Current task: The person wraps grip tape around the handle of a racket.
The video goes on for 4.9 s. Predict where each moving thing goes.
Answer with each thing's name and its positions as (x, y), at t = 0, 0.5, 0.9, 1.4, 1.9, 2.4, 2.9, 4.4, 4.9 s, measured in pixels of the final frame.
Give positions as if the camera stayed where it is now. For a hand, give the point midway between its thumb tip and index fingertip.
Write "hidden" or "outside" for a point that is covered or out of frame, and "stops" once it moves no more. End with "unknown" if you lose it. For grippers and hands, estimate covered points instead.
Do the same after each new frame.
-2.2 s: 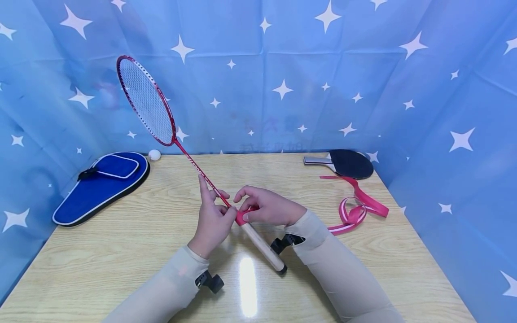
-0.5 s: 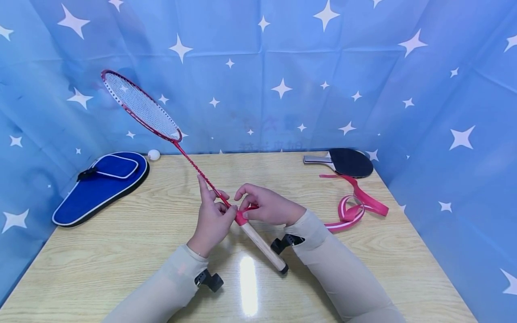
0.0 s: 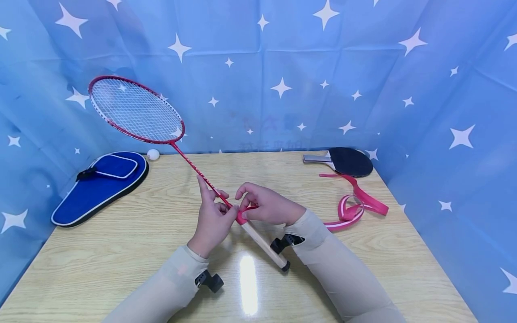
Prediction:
red and white badminton racket: (178, 149) (177, 148) (174, 150) (172, 150) (171, 151) (168, 155) (168, 159) (165, 155) (161, 158)

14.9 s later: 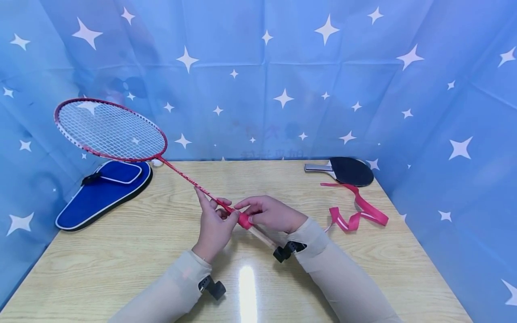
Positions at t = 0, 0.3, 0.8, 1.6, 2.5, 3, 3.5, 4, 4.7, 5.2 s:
red and white badminton racket: (166, 162) (165, 162) (164, 164) (165, 162) (159, 167) (158, 167) (160, 167) (160, 164) (158, 165) (155, 167)

